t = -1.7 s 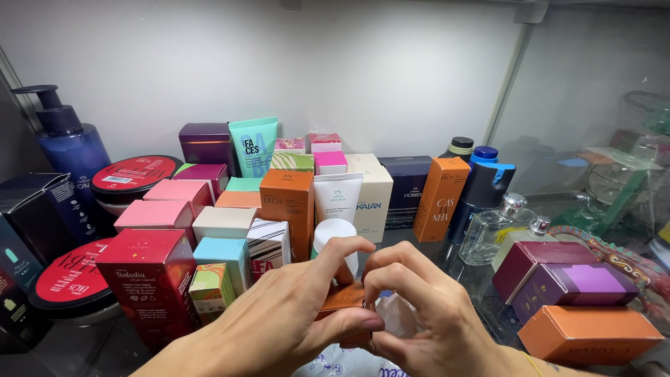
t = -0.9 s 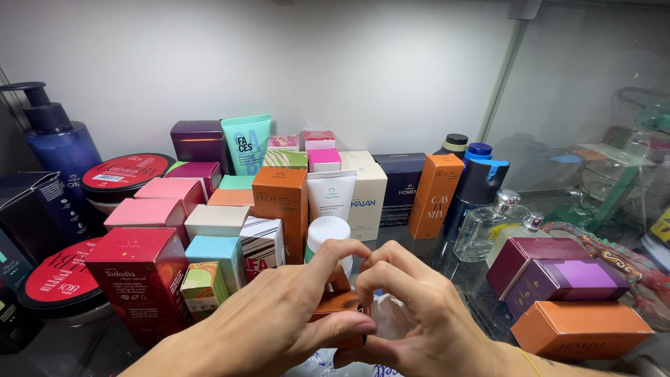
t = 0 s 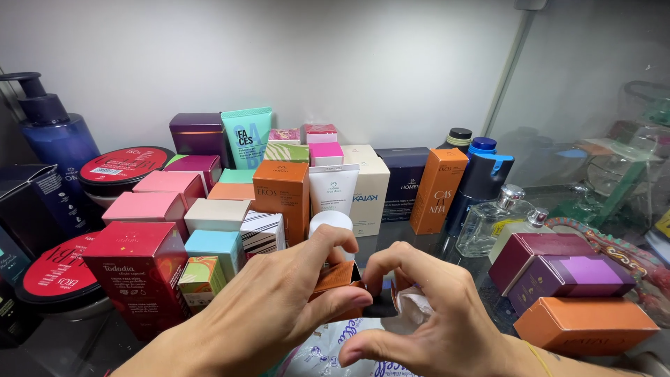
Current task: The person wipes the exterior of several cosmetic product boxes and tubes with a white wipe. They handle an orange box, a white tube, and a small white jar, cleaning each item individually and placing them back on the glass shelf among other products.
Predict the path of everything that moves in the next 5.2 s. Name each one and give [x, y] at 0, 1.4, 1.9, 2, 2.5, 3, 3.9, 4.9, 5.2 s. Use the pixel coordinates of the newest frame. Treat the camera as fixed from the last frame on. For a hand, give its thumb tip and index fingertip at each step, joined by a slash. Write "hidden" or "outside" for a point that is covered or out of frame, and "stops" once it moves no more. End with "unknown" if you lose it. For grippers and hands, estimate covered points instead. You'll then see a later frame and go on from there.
orange hand cream box: [335, 285] [346, 307] [332, 278] [334, 287] [336, 306] [309, 337] stops
orange tube with black cap: hidden hidden [377, 246] [391, 244] [401, 269] [380, 293] [346, 252] [342, 251] [349, 239]
white wipe: [410, 311] [404, 305] [424, 304] [438, 293] [439, 310] [422, 307] [383, 251] [390, 275] [344, 255]
left hand: [364, 300]/[352, 258] [369, 317]/[356, 282] [361, 281]/[345, 242] [363, 288]/[345, 243] [384, 330]/[374, 249] [387, 311]/[403, 286] [336, 255]/[366, 230] [326, 235]/[351, 214] [336, 233]/[371, 238]
right hand: [342, 357]/[372, 292] [355, 316]/[356, 303] [418, 231]/[395, 230] [446, 210]/[424, 208] [454, 219]/[424, 211] [434, 233]/[399, 217] [373, 314]/[338, 298] [361, 364]/[332, 345] [380, 310]/[340, 276]

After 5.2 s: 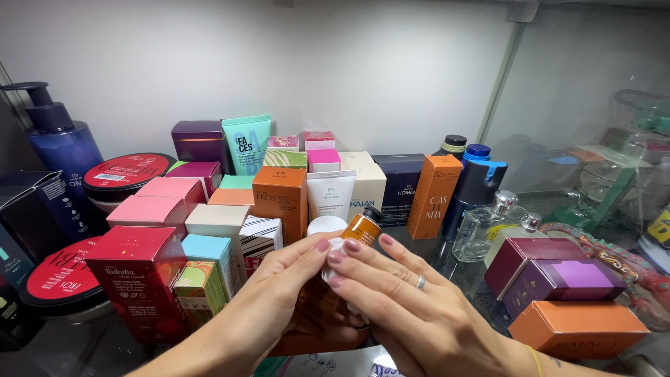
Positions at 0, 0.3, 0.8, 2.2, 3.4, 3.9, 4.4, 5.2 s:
orange tube with black cap: [345, 246] [343, 250] [333, 272] [339, 252] [349, 258] [338, 277] stops
white wipe: [339, 262] [348, 252] [339, 244] [334, 268] [348, 262] [361, 223] [380, 259] [413, 267]
left hand: [332, 240]/[367, 245] [304, 221]/[364, 238] [308, 218]/[377, 251] [326, 237]/[359, 232] [296, 212]/[371, 213] [366, 290]/[373, 226] [359, 297]/[343, 215] [368, 299]/[349, 207]
right hand: [374, 316]/[335, 283] [366, 327]/[329, 290] [388, 318]/[340, 276] [376, 338]/[336, 306] [362, 342]/[330, 317] [400, 271]/[366, 237] [398, 266]/[380, 228] [419, 271]/[401, 229]

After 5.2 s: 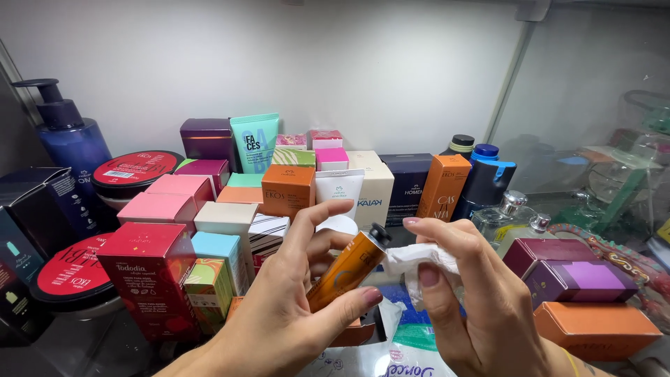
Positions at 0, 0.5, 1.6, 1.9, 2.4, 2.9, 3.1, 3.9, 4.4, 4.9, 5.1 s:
orange hand cream box: [343, 335] [343, 335] [337, 291] [345, 294] [345, 287] [344, 295] [337, 283] [341, 284] [339, 281] [337, 283] [334, 275]
orange tube with black cap: [345, 272] [402, 282] [438, 299] [451, 307] [448, 284] [399, 277] [375, 262] hidden hidden hidden hidden
white wipe: [421, 264] [482, 296] [504, 334] [511, 334] [506, 325] [466, 304] [438, 272] [411, 306] [408, 308] [403, 302] [406, 307]
left hand: [376, 296]/[356, 204] [393, 330]/[366, 214] [366, 321]/[369, 245] [364, 329]/[368, 280] [378, 328]/[377, 254] [376, 326]/[380, 256] [376, 310]/[371, 239] [375, 306]/[370, 258] [373, 302]/[358, 248] [377, 304]/[360, 254] [375, 288]/[361, 246]
right hand: [427, 268]/[409, 226] [471, 276]/[453, 243] [515, 300]/[508, 276] [544, 288]/[528, 273] [534, 282]/[528, 268] [433, 265]/[430, 254] [394, 261]/[402, 236] [387, 290]/[379, 253] [382, 293]/[369, 259] [383, 302]/[369, 279] [400, 291]/[380, 271]

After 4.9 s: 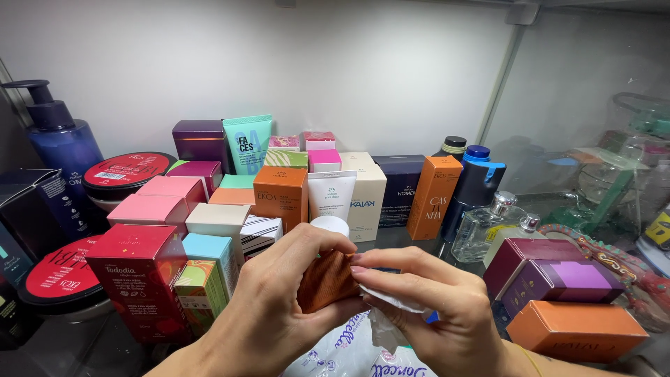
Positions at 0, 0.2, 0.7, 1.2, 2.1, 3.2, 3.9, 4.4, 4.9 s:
orange hand cream box: [327, 281] [324, 273] [320, 280] [316, 278] [316, 278] [325, 255] [319, 286] [323, 280] [314, 296]
white wipe: [392, 299] [393, 304] [393, 313] [387, 302] [368, 285] [326, 312] [321, 314] [333, 324] [366, 270]
left hand: [366, 302]/[349, 253] [364, 286]/[350, 244] [343, 257]/[330, 230] [372, 310]/[342, 257] [359, 293]/[344, 259] [310, 221]/[328, 202] [313, 222]/[365, 232] [316, 225]/[362, 222] [328, 243]/[364, 240]
right hand: [372, 299]/[358, 276] [388, 288]/[368, 269] [387, 314]/[378, 310] [384, 290]/[405, 287] [374, 305]/[361, 286] [356, 350]/[320, 337] [365, 370]/[320, 352] outside/[366, 348] [406, 295]/[376, 269]

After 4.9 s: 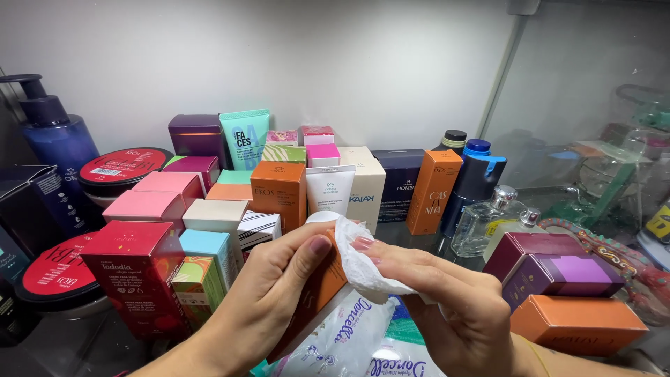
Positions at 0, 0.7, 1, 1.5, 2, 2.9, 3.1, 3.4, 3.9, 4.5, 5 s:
orange hand cream box: [312, 293] [322, 294] [310, 275] [333, 284] [305, 228] [331, 228] [411, 216] [453, 214] [469, 212] [466, 196] [476, 186]
white wipe: [364, 267] [365, 249] [331, 307] [376, 252] [346, 299] [349, 354] hidden hidden hidden hidden hidden
left hand: [325, 240]/[362, 236] [327, 247]/[362, 228] [275, 205]/[334, 207] [297, 214]/[355, 208] [272, 218]/[293, 158] [330, 265]/[292, 180] [420, 250]/[373, 180] [470, 204]/[453, 178] [463, 229]/[458, 181] [430, 215]/[435, 148] [456, 209]/[448, 132]
right hand: [405, 293]/[375, 266] [403, 306]/[365, 284] outside/[311, 366] [389, 263]/[375, 220] [356, 275]/[325, 258] [363, 340]/[333, 351] outside outside outside [354, 352]/[341, 351] [352, 374]/outside

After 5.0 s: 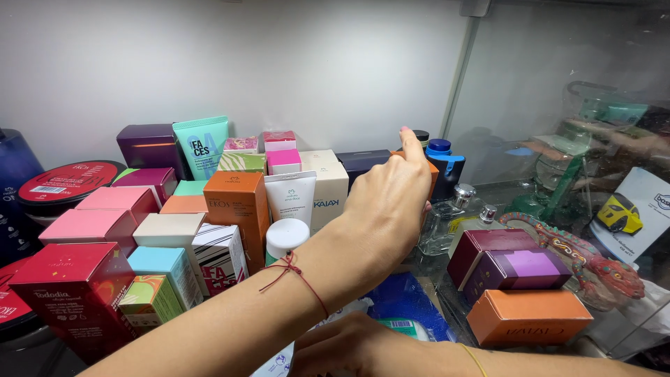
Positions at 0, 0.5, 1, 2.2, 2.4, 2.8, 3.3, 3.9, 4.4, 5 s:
orange hand cream box: [429, 188] [394, 201] stops
white wipe: hidden [345, 339] [363, 235] [350, 229] [306, 238] [280, 298] [310, 233] [311, 235] [293, 248] [275, 290]
white roll-on bottle with green label: [287, 245] [299, 274] [302, 282] [300, 294] [295, 287] [295, 271] [292, 288] [269, 290] [262, 284] [278, 253]
left hand: [415, 210]/[404, 135] [314, 248]/[299, 236] [333, 308]/[319, 236] [337, 292]/[327, 257] [297, 234]/[324, 222] [286, 223]/[322, 245] [300, 231]/[315, 252] [295, 225]/[323, 244] [288, 226]/[317, 233] [289, 219]/[311, 239]
right hand: outside [358, 300]/[329, 319] [362, 241]/[364, 230] [386, 249]/[349, 233] [343, 279]/[303, 247] [318, 360]/[275, 346] [346, 278]/[310, 249] [343, 295]/[302, 269] [331, 322]/[287, 288] [311, 347]/[270, 335]

